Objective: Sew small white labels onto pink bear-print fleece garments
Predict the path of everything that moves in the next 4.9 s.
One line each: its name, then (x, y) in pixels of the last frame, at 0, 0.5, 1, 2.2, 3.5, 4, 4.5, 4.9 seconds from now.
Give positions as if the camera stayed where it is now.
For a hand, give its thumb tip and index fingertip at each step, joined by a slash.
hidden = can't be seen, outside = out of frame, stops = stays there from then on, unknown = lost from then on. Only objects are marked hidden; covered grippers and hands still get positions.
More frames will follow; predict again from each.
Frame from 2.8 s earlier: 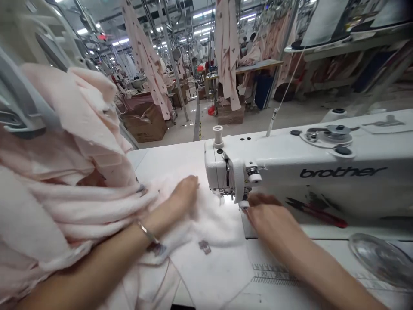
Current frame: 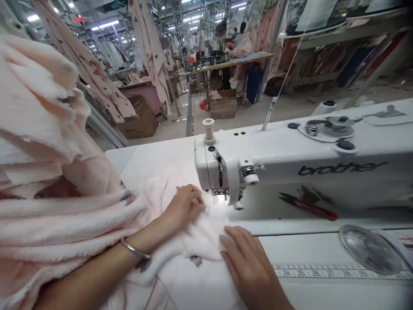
pink bear-print fleece garment: (136, 215) (141, 209) (144, 208) (140, 208) (140, 207) (135, 206) stops
small white label: (212, 208) (222, 216) (220, 217) (218, 216) (221, 214) (218, 207) (218, 205) (218, 203)
left hand: (204, 204)/(204, 205) (218, 212)/(213, 219) (217, 214)/(215, 216) (209, 216)/(211, 212) (203, 237)/(221, 223) (205, 230)/(219, 215) (203, 227)/(216, 215) (202, 222)/(214, 211)
right hand: (232, 249)/(223, 242) (235, 233)/(231, 221) (233, 233)/(227, 221) (232, 232)/(226, 219) (237, 220)/(229, 214) (241, 222)/(221, 210) unknown

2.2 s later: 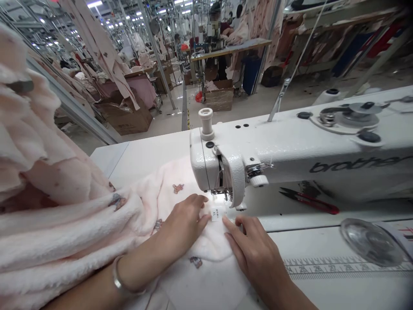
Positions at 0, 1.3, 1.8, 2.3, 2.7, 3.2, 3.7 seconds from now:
small white label: (217, 214) (220, 212) (217, 205) (217, 202) (217, 200) stops
left hand: (208, 215)/(209, 210) (202, 236)/(220, 222) (204, 229)/(218, 214) (202, 227)/(214, 213) (201, 222)/(213, 209) (202, 220)/(212, 210) (202, 214)/(210, 206)
right hand: (233, 231)/(225, 218) (238, 219)/(228, 213) (242, 220)/(220, 208) unknown

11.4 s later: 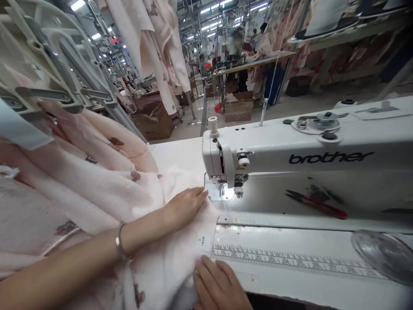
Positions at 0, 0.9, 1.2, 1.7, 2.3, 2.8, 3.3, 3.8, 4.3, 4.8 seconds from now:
pink bear-print fleece garment: (123, 207) (135, 191) (141, 193) (145, 195) (150, 191) stops
small white label: (205, 242) (214, 221) (221, 201) (224, 202) (226, 201) (226, 200) (227, 200) (225, 195) (225, 192) (224, 191)
right hand: (201, 296)/(196, 275) (213, 256)/(216, 258) (220, 235)/(222, 237) (226, 237)/(223, 231) (224, 238)/(223, 230) (229, 220)/(228, 207) (232, 220)/(230, 207) (226, 213)/(225, 201) (224, 208)/(223, 197) (225, 208)/(223, 196)

